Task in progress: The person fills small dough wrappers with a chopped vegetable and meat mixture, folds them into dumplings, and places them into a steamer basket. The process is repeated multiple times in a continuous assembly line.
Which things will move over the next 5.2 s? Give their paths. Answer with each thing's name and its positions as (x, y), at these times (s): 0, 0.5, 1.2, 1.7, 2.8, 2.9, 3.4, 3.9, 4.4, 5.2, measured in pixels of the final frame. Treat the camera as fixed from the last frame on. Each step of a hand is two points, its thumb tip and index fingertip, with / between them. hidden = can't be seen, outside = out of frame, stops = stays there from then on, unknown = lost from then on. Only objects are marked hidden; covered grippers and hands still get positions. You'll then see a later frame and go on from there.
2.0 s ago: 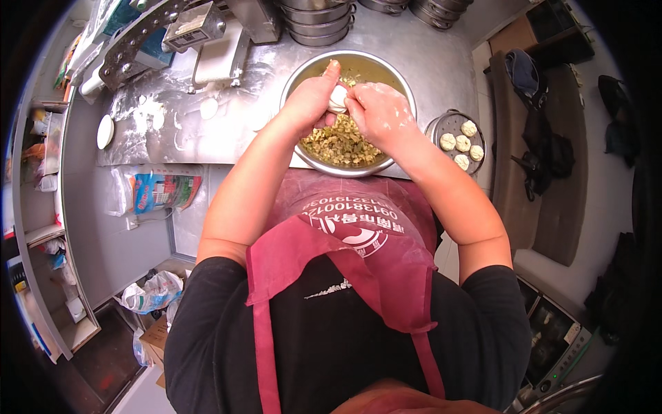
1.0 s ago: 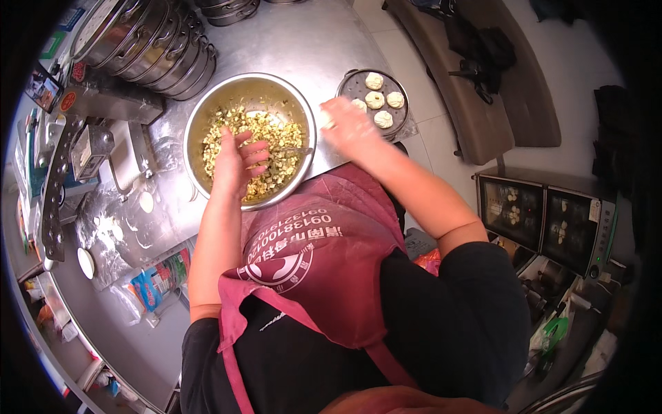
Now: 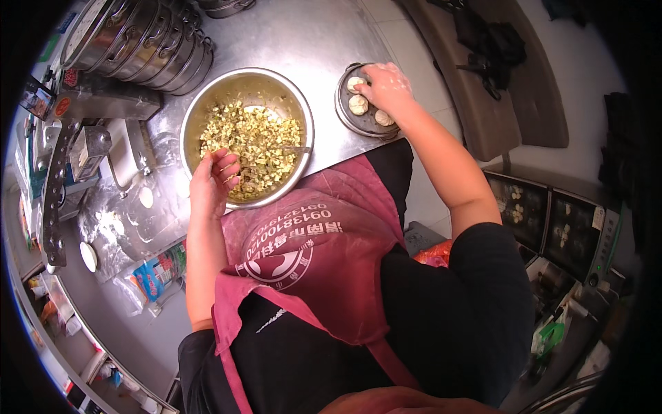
metal steamer basket with perforated liner: (99, 31) (99, 31) (99, 31) (99, 31) (99, 31) (99, 31) (106, 14) (134, 9) (380, 93) (359, 102)
dough wrapper / dumpling: hidden hidden hidden hidden hidden hidden hidden hidden (184, 171) (193, 183)
left hand: (206, 152)/(224, 152) (212, 159)/(225, 156) (212, 158)/(226, 155) (208, 164)/(221, 160) (221, 154)/(214, 147) (213, 162)/(206, 154) (195, 180)/(189, 171) (178, 190)/(174, 182) (192, 163)/(187, 153) (191, 177)/(183, 181)
right hand: (359, 86)/(365, 75) (358, 114)/(357, 97) (363, 98)/(362, 80) (355, 89)/(357, 81) (270, 133)/(282, 127) (259, 158)/(263, 142) outside unknown

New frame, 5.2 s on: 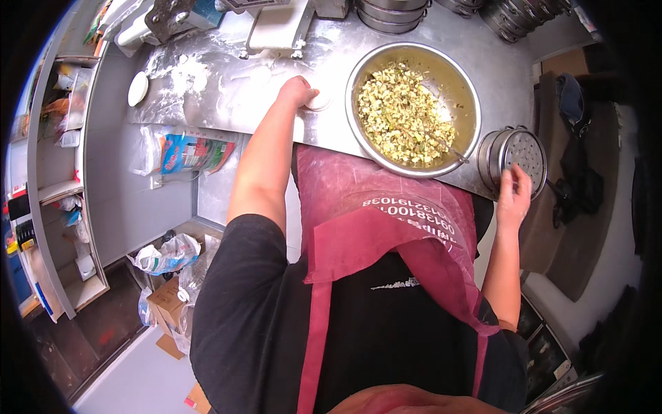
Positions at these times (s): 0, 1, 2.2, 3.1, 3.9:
dough wrapper / dumpling: (317, 100) (316, 98) (424, 100) (407, 98) (419, 110)
metal spoon: (450, 150) (447, 134) (447, 112) (437, 113) hidden
left hand: (319, 94)/(306, 92) (320, 92)/(311, 93) (413, 79)/(425, 77) (390, 72)/(411, 73) (423, 107)/(428, 92)
right hand: (507, 173)/(513, 166) (463, 139)/(462, 139) (444, 127)/(445, 115) (445, 143)/(444, 125) (440, 107)/(437, 111)

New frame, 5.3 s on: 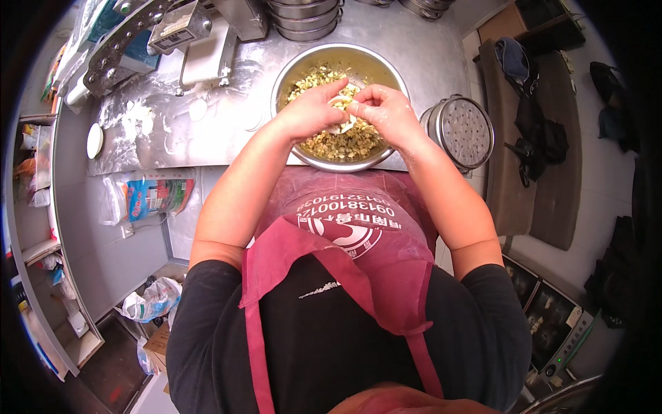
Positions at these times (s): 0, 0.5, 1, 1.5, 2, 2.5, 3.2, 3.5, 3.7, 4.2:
dough wrapper / dumpling: (340, 114) (337, 105) (338, 109) (335, 109) (335, 109) (330, 106) (328, 97) (329, 104) (327, 101) (325, 96)
left hand: (345, 113)/(349, 85) (341, 107)/(344, 86) (345, 112)/(353, 98) (333, 100)/(343, 93) (336, 102)/(347, 95) (329, 96)/(336, 87) (315, 83)/(330, 79) (328, 97)/(333, 85) (327, 95)/(335, 81) (307, 69)/(327, 73)
right hand: (351, 108)/(355, 105) (349, 109)/(353, 103) (352, 111)/(356, 103) (348, 114)/(352, 110) (348, 108)/(348, 100) (342, 107)/(347, 102) (340, 99)/(342, 96) (339, 108)/(344, 104) (339, 105)/(342, 97) (339, 98)/(341, 93)

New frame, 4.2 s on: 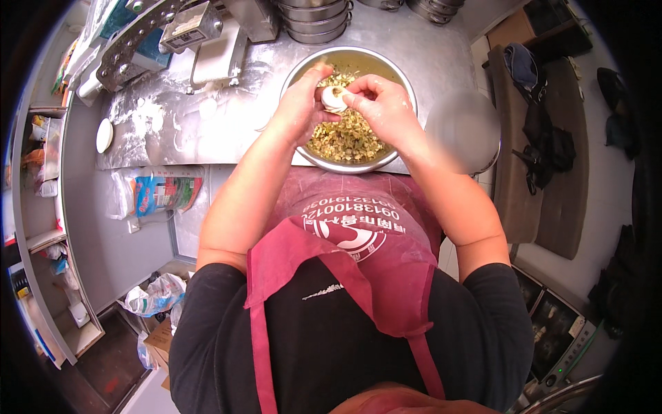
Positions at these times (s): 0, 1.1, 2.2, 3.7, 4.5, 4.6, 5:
dough wrapper / dumpling: (334, 98) (335, 109) (335, 107) (312, 133) (340, 108) stops
left hand: (317, 71)/(337, 75) (324, 69)/(346, 101) (328, 71)/(344, 104) (293, 103)/(325, 113) (317, 80)/(343, 87) stops
right hand: (348, 100)/(350, 95) (344, 108)/(346, 103) (346, 109)/(350, 108) (368, 116)/(369, 115) (353, 110)/(354, 108) (354, 114)/(356, 110) (362, 107)/(364, 104)

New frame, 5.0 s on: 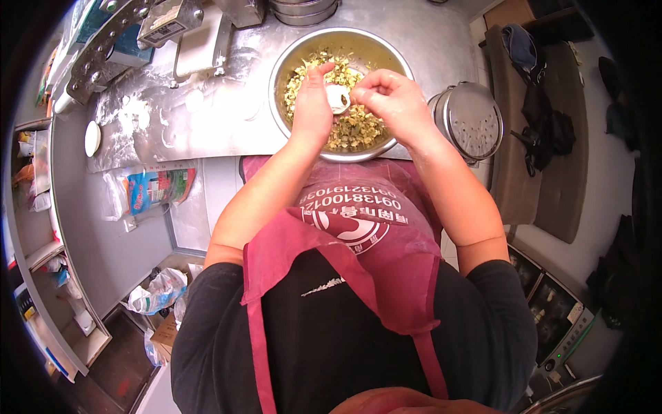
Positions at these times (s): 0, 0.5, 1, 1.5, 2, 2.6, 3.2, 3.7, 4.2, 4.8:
dough wrapper / dumpling: (337, 98) (408, 107) (454, 121) (485, 132) stops
round dough wrapper: hidden hidden (250, 106) (250, 106) (250, 106) (250, 106) (247, 113) (257, 107) (254, 107) (346, 123)
metal spoon: (392, 131) (392, 131) (392, 131) (386, 124) (381, 119) (373, 105) (402, 110) (394, 114) (394, 121) hidden
left hand: (311, 68)/(333, 67) (328, 74)/(348, 76) (345, 85)/(321, 45) (327, 96)/(303, 59) (317, 92)/(283, 58) (318, 93)/(283, 60) (257, 105)/(245, 106) (257, 106)/(244, 109) (258, 102)/(250, 100) (350, 116)/(354, 90)
right hand: (358, 93)/(360, 89) (400, 120)/(410, 88) (450, 111)/(465, 92) (376, 111)/(372, 88) (397, 120)/(396, 121) (384, 109)/(381, 105) (415, 123)/(414, 120) (413, 127)/(410, 125) (409, 129)/(406, 127) (376, 105)/(382, 98)

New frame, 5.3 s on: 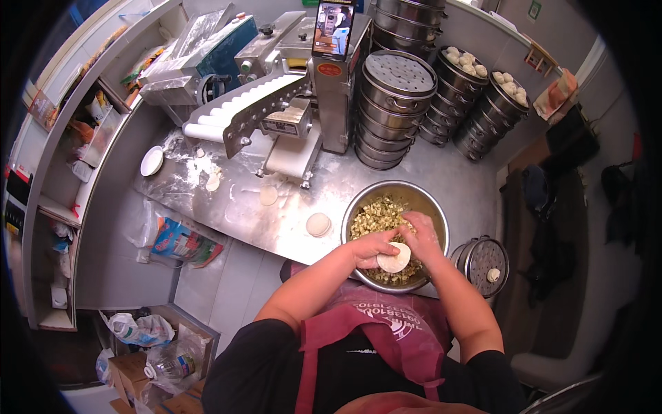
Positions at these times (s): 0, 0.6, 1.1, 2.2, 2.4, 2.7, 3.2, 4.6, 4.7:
round dough wrapper: (393, 257) (389, 256) (379, 239) (378, 242) (379, 242) (380, 237) (364, 241) (406, 227) (407, 230)
metal spoon: hidden hidden hidden hidden hidden hidden (416, 250) (406, 229) (404, 232)
left hand: (399, 251)/(410, 235) (394, 250)/(405, 241) (380, 232)/(386, 231) (373, 242)/(385, 237) (373, 237)/(385, 236) (374, 226)/(386, 228) (355, 238)/(365, 228) (392, 207)/(403, 207) (392, 209)/(404, 207)
right hand: (402, 229)/(405, 220) (405, 234)/(403, 230) (352, 77)/(376, 50) (348, 32)/(354, 31) (385, 30)/(385, 39) (443, 198)/(446, 191) (419, 264)/(418, 265) (408, 256)/(410, 239) (404, 263)/(406, 245)

